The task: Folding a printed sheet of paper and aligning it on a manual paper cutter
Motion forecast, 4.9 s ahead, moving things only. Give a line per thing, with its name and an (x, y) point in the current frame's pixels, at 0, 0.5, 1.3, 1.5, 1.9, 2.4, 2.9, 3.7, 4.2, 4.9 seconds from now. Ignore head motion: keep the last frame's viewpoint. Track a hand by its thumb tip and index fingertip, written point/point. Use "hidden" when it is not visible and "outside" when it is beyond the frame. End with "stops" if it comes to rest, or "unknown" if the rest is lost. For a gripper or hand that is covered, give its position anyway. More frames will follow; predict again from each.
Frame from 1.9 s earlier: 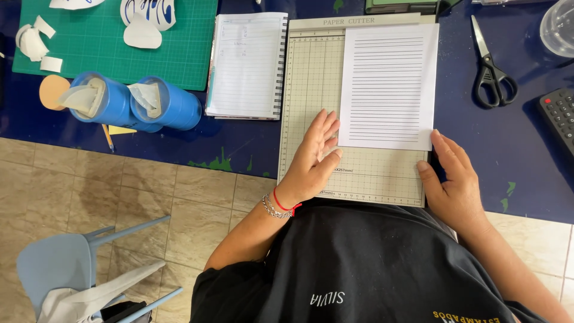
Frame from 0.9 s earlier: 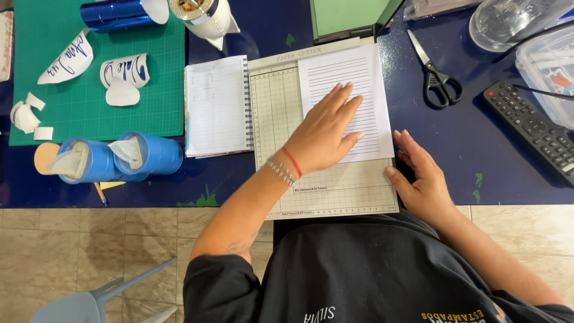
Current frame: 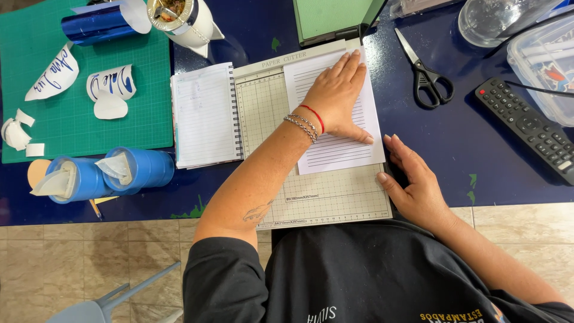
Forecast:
left hand: (373, 147)/(365, 64) (374, 135)/(360, 65) (323, 152)/(287, 104) (322, 153)/(287, 105) (321, 152)/(287, 105) (321, 151)/(292, 107) (322, 150)/(293, 107) (286, 168)/(288, 107) stops
right hand: (382, 176)/(394, 136) (375, 165)/(373, 146) (363, 143)/(371, 104) (361, 144)/(369, 105) (363, 142)/(372, 104) (364, 141)/(377, 102) (383, 131)/(383, 98) (388, 134)/(385, 98) (386, 145)/(381, 102) (382, 149)/(380, 103)

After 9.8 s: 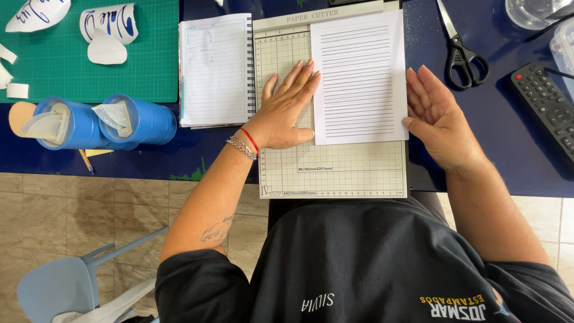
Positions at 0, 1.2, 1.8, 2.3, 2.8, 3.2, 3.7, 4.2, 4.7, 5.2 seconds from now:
left hand: (308, 131)/(320, 73) (310, 130)/(319, 71) (314, 131)/(319, 72) (329, 167)/(319, 125) (340, 178)/(325, 139) (344, 181)/(324, 139) (345, 187)/(322, 141) stops
right hand: (408, 123)/(424, 71) (422, 158)/(435, 110) (415, 171)/(429, 126) (413, 175)/(431, 126) (408, 177)/(426, 127) (408, 175)/(430, 127) (409, 173)/(423, 127) (409, 170)/(425, 124) (407, 169)/(421, 123) (411, 155)/(421, 112)

